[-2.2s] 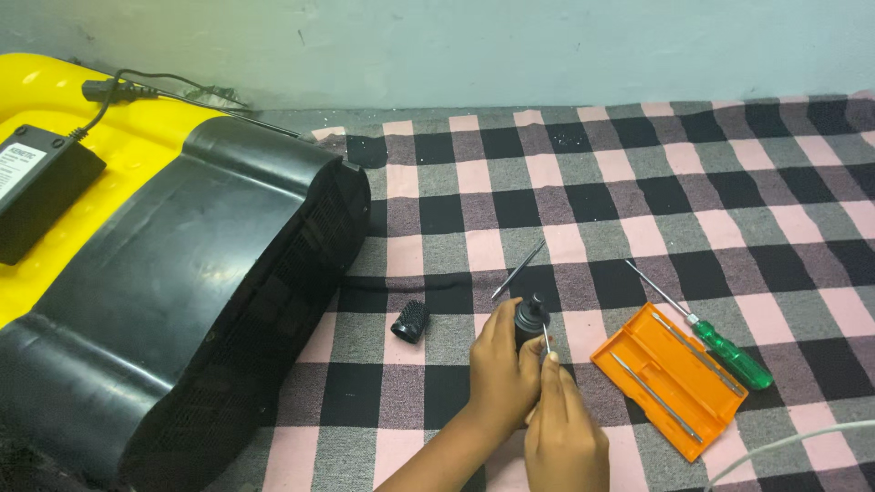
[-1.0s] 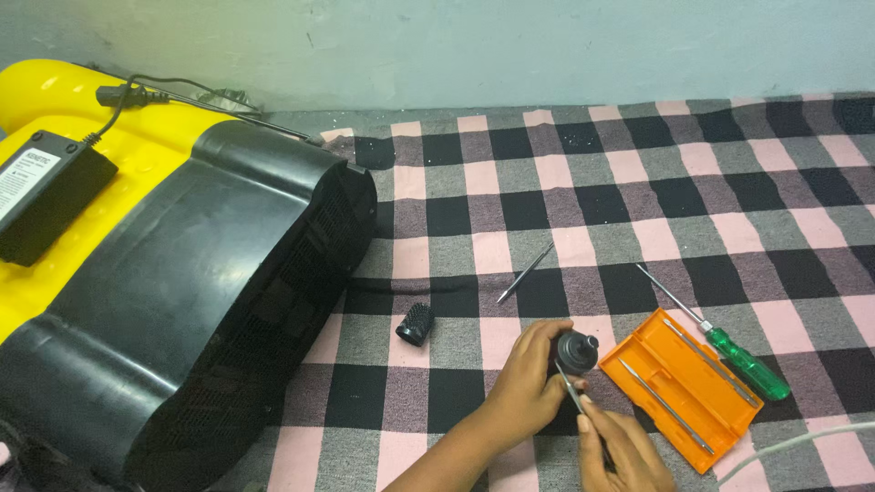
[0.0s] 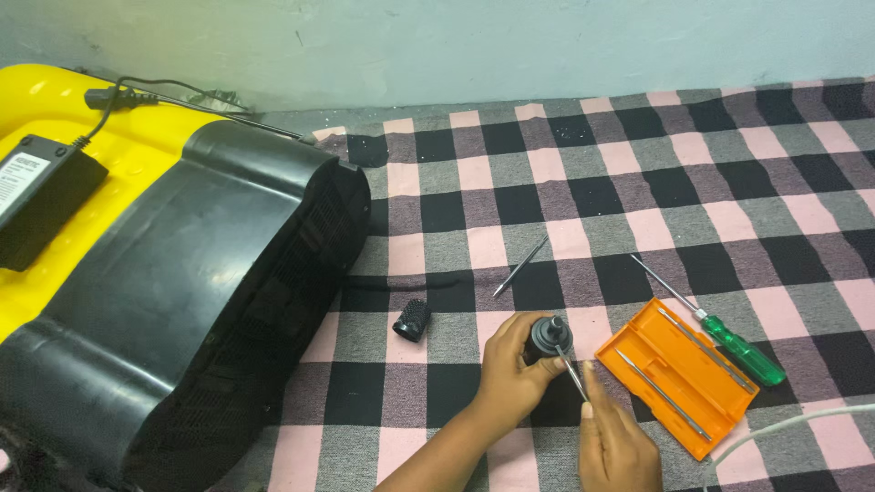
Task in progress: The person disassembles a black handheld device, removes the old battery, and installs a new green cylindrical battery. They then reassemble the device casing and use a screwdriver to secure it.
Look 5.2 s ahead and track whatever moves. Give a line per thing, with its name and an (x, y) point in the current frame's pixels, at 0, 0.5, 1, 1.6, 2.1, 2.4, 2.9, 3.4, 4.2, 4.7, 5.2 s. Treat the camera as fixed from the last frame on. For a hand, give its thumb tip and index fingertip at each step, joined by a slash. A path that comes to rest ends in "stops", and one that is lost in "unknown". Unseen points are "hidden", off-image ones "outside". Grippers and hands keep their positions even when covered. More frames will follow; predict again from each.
thin metal screwdriver bit: (573, 374) (569, 367) (567, 378) (556, 368) (577, 366) (590, 359) (577, 346) (580, 323) (585, 320) stops
left hand: (573, 362)/(552, 322) (568, 358)/(550, 319) (559, 352)/(545, 314) (547, 351)/(535, 306) (565, 368)/(543, 318) (558, 364)/(542, 314) (542, 341)/(538, 309) (516, 316)/(531, 308) (517, 317)/(530, 301) (515, 310)/(533, 300) (514, 308)/(533, 300)
right hand: (585, 410)/(587, 369) (587, 429)/(582, 377) (560, 410)/(565, 357) (554, 400)/(553, 358) (599, 386)/(577, 367) (612, 378)/(592, 355) (553, 359)/(559, 326) (581, 340)/(569, 323) (583, 340)/(578, 319) stops

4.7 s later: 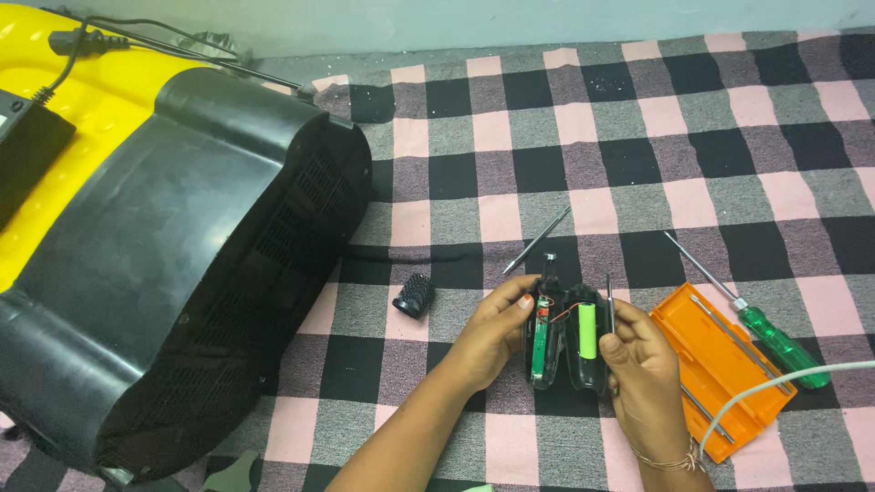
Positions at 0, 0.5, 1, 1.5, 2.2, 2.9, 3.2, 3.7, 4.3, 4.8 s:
black handheld device: (567, 336) (567, 335) (570, 333) (585, 331) (583, 351) (561, 368) (583, 348) (587, 327) stops
thin metal screwdriver bit: (611, 307) (615, 304) (616, 303) (635, 296) (636, 316) (610, 339) (631, 301) (637, 309) (625, 291) (625, 292)
left hand: (529, 297)/(550, 285) (528, 293)/(550, 283) (531, 296)/(551, 281) (548, 313)/(562, 285) (547, 335)/(572, 313) (532, 322)/(548, 328) (544, 306)/(560, 300) (563, 327)/(555, 297) (545, 312)/(551, 291) (550, 316)/(549, 294)
right hand: (606, 334)/(605, 304) (605, 331)/(602, 302) (607, 327)/(605, 303) (624, 322)/(619, 300) (618, 348)/(625, 313) (589, 383)/(600, 334) (619, 338)/(613, 317) (618, 330)/(623, 308) (606, 327)/(605, 308) (611, 329)/(607, 310)

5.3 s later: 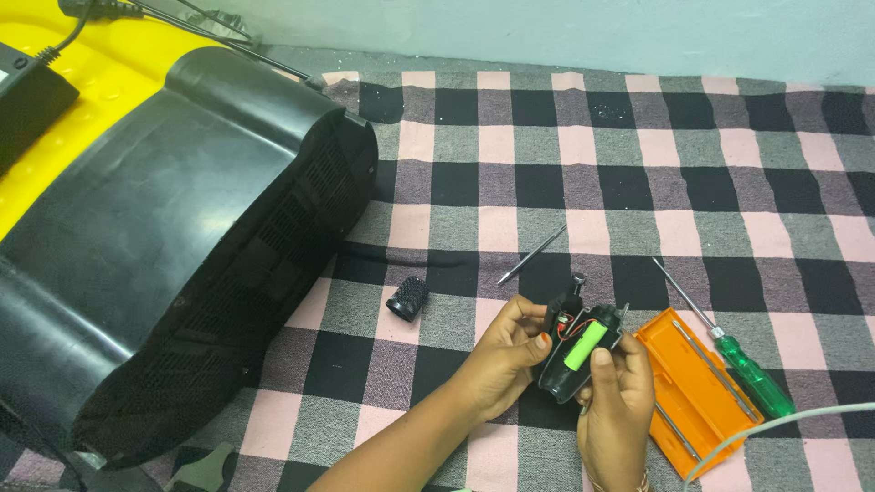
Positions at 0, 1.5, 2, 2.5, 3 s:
black handheld device: (576, 344) (575, 350) (570, 346) (558, 348) (552, 344)
thin metal screwdriver bit: (621, 318) (632, 334) (617, 314) (601, 319) (596, 318)
left hand: (549, 332)/(551, 313) (541, 319)/(554, 309) (534, 318)/(546, 306) (522, 318)/(541, 307) (516, 315)/(530, 300)
right hand: (603, 351)/(599, 334) (613, 356)/(617, 335) (609, 346)/(600, 323) (597, 352)/(585, 324) (592, 351)/(584, 327)

